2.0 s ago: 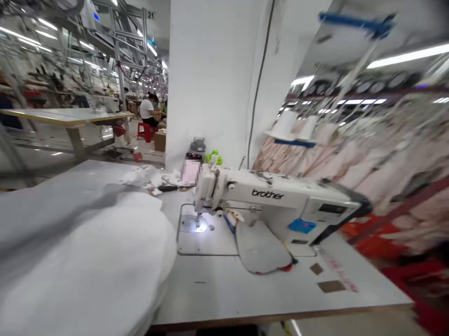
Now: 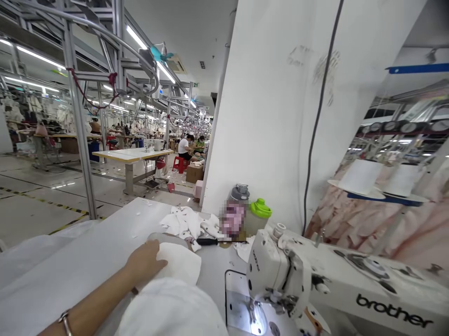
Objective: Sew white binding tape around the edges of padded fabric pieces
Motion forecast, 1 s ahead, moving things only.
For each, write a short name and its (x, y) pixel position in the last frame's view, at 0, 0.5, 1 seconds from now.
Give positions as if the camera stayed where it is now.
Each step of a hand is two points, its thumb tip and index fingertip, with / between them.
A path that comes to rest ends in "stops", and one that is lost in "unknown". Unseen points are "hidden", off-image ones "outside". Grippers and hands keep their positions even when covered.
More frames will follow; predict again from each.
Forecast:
white padded fabric piece: (174, 265) (157, 264) (154, 262)
left hand: (165, 256)/(160, 254) (157, 240)/(153, 238) (151, 236)/(146, 245)

